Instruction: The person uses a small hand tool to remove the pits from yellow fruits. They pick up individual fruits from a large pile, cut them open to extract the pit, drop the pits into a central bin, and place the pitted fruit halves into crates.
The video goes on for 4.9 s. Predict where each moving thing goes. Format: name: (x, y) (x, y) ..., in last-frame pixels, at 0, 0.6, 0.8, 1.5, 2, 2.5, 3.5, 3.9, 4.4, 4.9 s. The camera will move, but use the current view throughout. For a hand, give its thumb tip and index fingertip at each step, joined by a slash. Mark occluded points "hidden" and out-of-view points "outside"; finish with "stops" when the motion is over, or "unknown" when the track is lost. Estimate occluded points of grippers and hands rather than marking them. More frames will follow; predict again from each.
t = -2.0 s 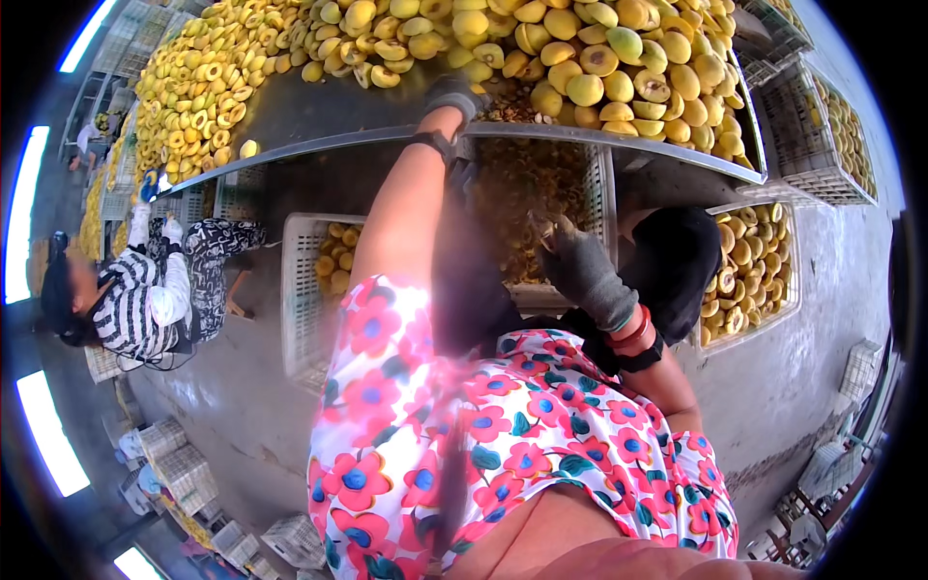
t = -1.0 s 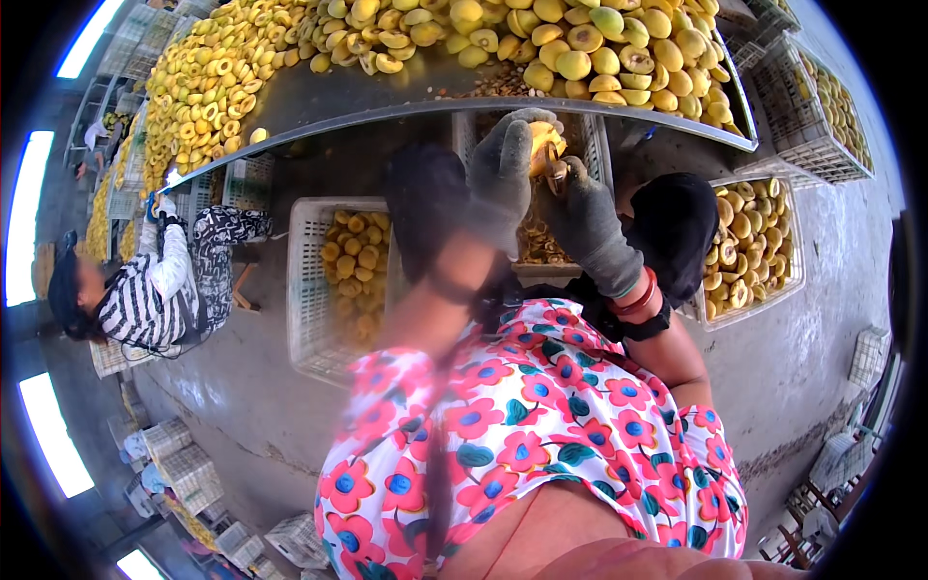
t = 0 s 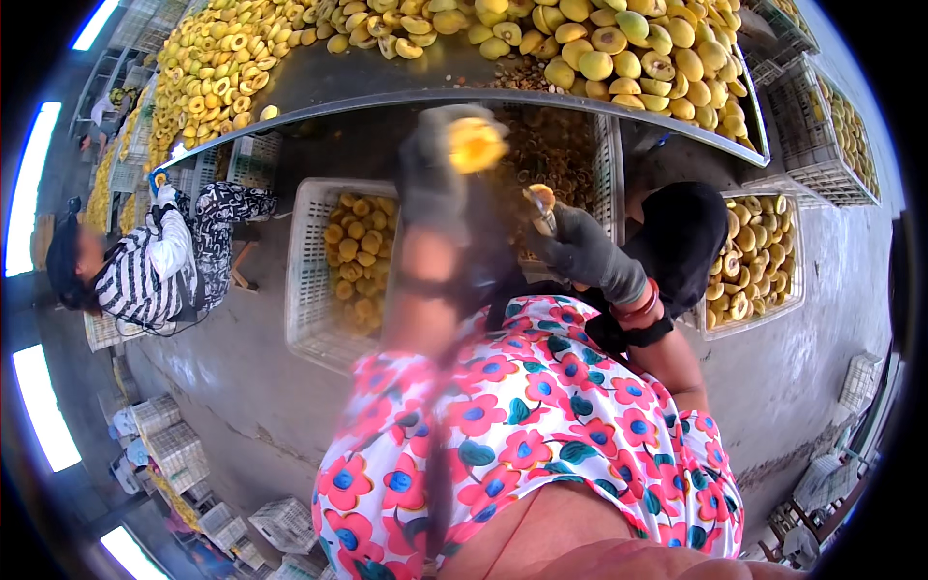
metal pitting tool with wooden handle: (542, 215) (564, 201) (567, 202) (617, 143) (597, 175) (574, 179) (559, 195) (557, 203) (541, 205) (546, 211)
yellow peach half: (494, 48) (505, 36) (513, 49) (555, 123) (558, 139) (551, 142) (555, 157) (553, 163) (544, 161) hidden
left hand: (429, 106)/(480, 119) (508, 44)/(502, 17) (504, 36)/(506, 23) (566, 128)/(561, 107) (577, 149)/(565, 123) (556, 140)/(556, 123) (564, 163)/(566, 137) (559, 169)/(563, 145) (524, 153)/(547, 140) (319, 172)/(299, 178)
right hand: (524, 243)/(527, 229) (553, 218)/(557, 203) (560, 215)/(568, 204) (589, 147)/(598, 132) (583, 183)/(583, 167) (558, 196)/(551, 177) (550, 212)/(549, 210) (545, 219)/(538, 226) (534, 237)/(535, 237) (533, 239)/(534, 239)

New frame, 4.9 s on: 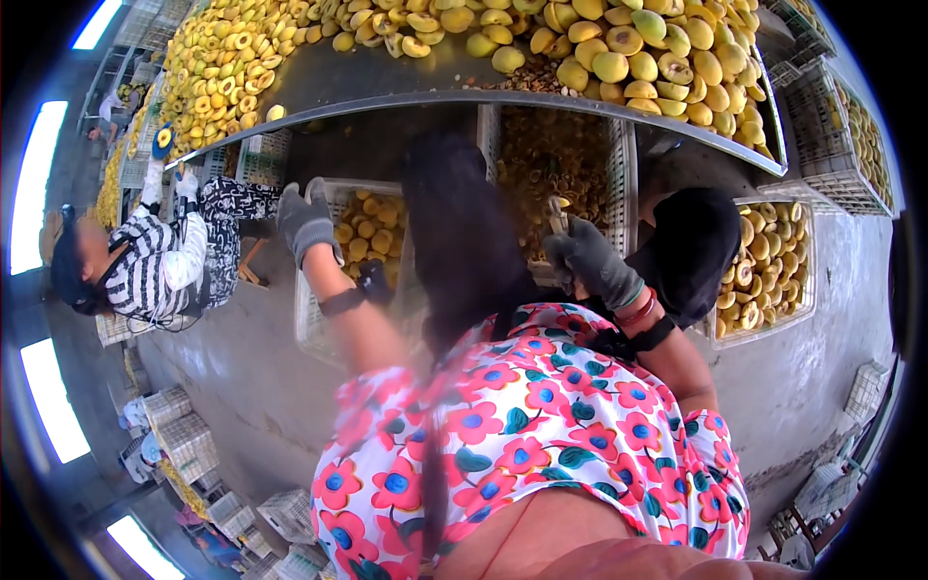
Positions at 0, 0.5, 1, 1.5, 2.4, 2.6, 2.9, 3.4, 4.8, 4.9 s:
metal pitting tool with wooden handle: (558, 220) (567, 213) (574, 205) (587, 175) (575, 200) (566, 208) (561, 217) (738, 276) (562, 73) (567, 87)
yellow peach half: (508, 59) (508, 60) (502, 41) (520, 57) (572, 170) (566, 173) (504, 148) hidden hidden hidden
left hand: (327, 172)/(307, 177) (517, 62)/(508, 47) (509, 45)/(495, 41) (492, 40)/(528, 54) (573, 164)/(573, 133) (569, 168)/(571, 141) (483, 128)/(504, 120) (332, 223)/(310, 217) outside outside
right hand: (544, 248)/(545, 248) (557, 237)/(561, 239) (560, 231)/(562, 231) (573, 192)/(577, 188) (558, 215)/(560, 214) (553, 230)/(559, 236) (553, 250)/(555, 249) (734, 295)/(730, 279) (548, 87)/(546, 87) (556, 98)/(553, 100)

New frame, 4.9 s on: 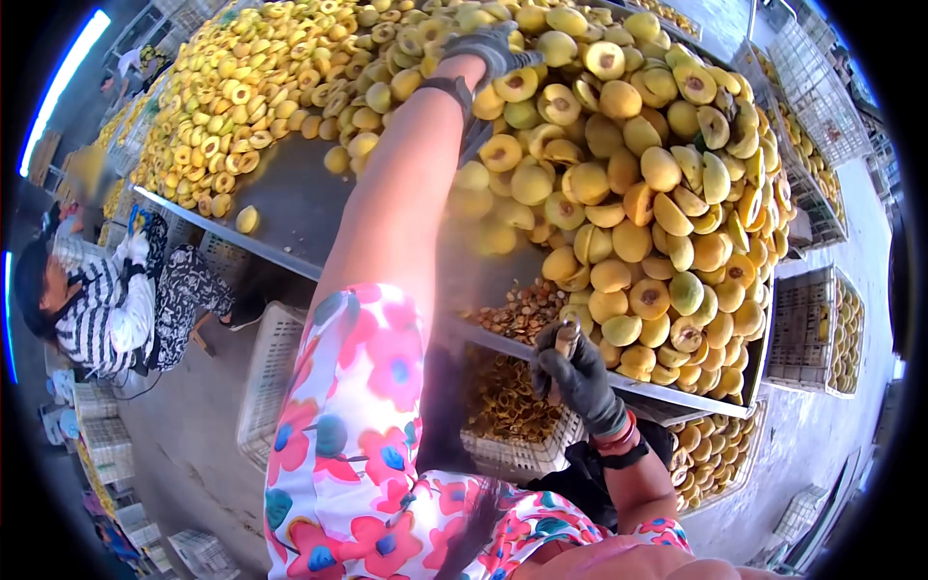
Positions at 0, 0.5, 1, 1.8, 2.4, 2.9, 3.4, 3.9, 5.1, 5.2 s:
metal pitting tool with wooden handle: (567, 338) (582, 327) (557, 325) (575, 355) (564, 342) (580, 342) (608, 337) (564, 476) (548, 527) (548, 520)
pale yellow peach half: hidden hidden hidden hidden hidden hidden (569, 277) (528, 471) (502, 520) (502, 517)
left hand: (544, 61)/(515, 25) (535, 110)/(533, 89) (530, 182)/(527, 164) (378, 96)/(377, 95) (516, 149)/(492, 115) (538, 173)/(514, 146) (555, 302)/(563, 261) (539, 498)/(529, 444) (510, 530)/(518, 504) (510, 527)/(519, 501)
right hand: (551, 353)/(548, 346) (569, 345)/(570, 334) (537, 338)/(539, 326) (556, 366)/(558, 357) (550, 353)/(550, 348) (564, 352)/(568, 350) (600, 342)/(583, 338) (550, 480)/(538, 457) (529, 525)/(543, 519) (528, 521)/(541, 511)

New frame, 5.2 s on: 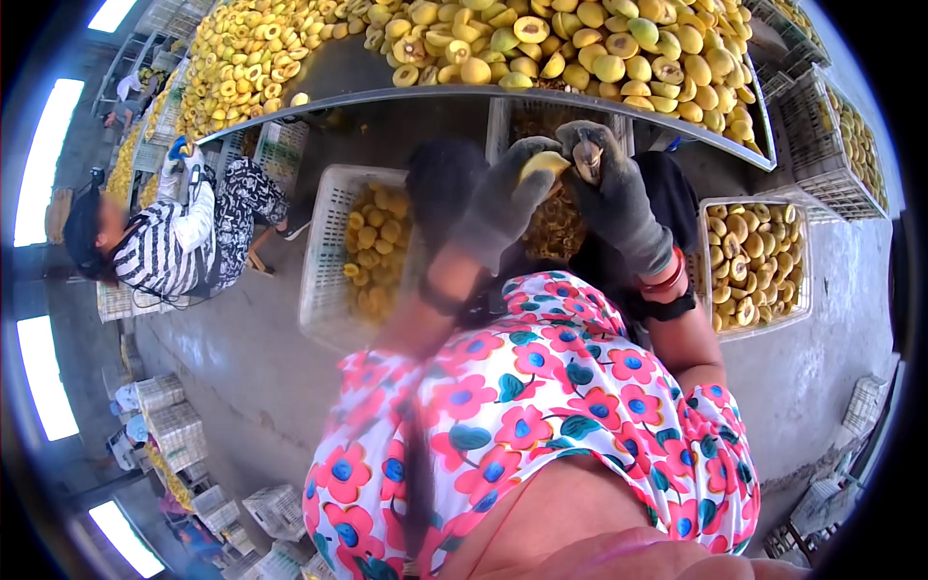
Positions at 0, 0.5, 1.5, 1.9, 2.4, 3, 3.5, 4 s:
metal pitting tool with wooden handle: (587, 158) (577, 160) (561, 179) (556, 185) (549, 191) (544, 201) (543, 209) (542, 201)
left hand: (554, 174)/(553, 146) (559, 174)/(556, 155) (546, 152)/(549, 138) (549, 160)/(542, 141) (541, 155)/(541, 144) (551, 156)/(548, 145) (551, 152)/(566, 164) (530, 131)/(568, 158)
right hand: (571, 172)/(572, 136) (569, 169)/(565, 149) (543, 194)/(553, 177) (535, 202)/(540, 183) (535, 215)/(530, 193) (521, 238)/(518, 218) (536, 230)/(541, 233) (538, 229)/(536, 231)

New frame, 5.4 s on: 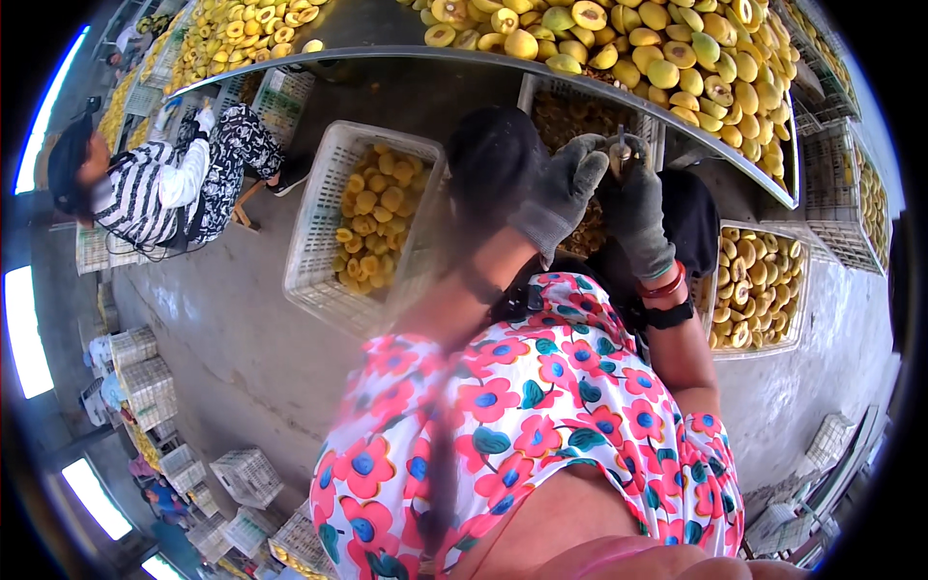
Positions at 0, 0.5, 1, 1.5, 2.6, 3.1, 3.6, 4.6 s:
metal pitting tool with wooden handle: (619, 155) (656, 153) (634, 147) (614, 170) (608, 160) (598, 164) (583, 184) (563, 168)
orange-yellow peach half: (521, 45) (521, 45) (521, 45) (519, 40) (593, 130) (591, 133) (594, 144) (549, 140)
left hand: (606, 160)/(603, 146) (585, 140)/(576, 132) (371, 178)/(350, 177) (538, 52)/(504, 34) (600, 143)/(593, 108) (593, 141)/(588, 110) (591, 147)/(596, 122) (544, 134)/(541, 120)
right hand: (605, 166)/(617, 142) (632, 153)/(634, 150) (619, 158)/(629, 140) (603, 175)/(610, 166) (585, 180)/(591, 165) (577, 185)/(579, 161) (570, 206)/(568, 199) (559, 188)/(568, 174)

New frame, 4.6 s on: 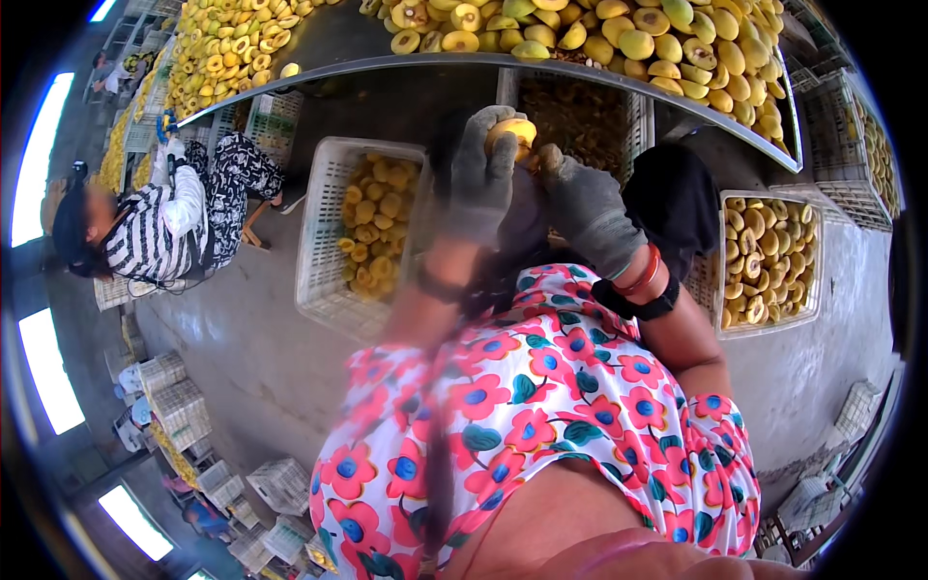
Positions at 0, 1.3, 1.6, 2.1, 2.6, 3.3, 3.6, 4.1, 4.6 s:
metal pitting tool with wooden handle: (539, 161) (588, 146) (616, 111) (631, 60) (573, 128) (566, 147) (562, 159) (571, 156) (555, 157)
greenish-yellow peach half: (531, 51) (539, 51) (556, 87) (545, 96) (552, 98) (559, 111) (559, 119) (447, 122) (515, 128)
left hand: (510, 131)/(508, 116) (542, 48)/(533, 38) (555, 86)/(549, 69) (533, 89)/(540, 78) (550, 117)/(541, 90) (561, 122)/(552, 91) (556, 126)/(556, 100) (420, 108)/(443, 104) (518, 132)/(506, 114)
right hand: (537, 182)/(545, 166) (580, 166)/(593, 152) (592, 117)/(605, 101) (614, 72)/(628, 57) (559, 145)/(569, 130) (544, 177)/(544, 162) (546, 184)/(548, 182) (561, 178)/(562, 158) (553, 172)/(560, 163)

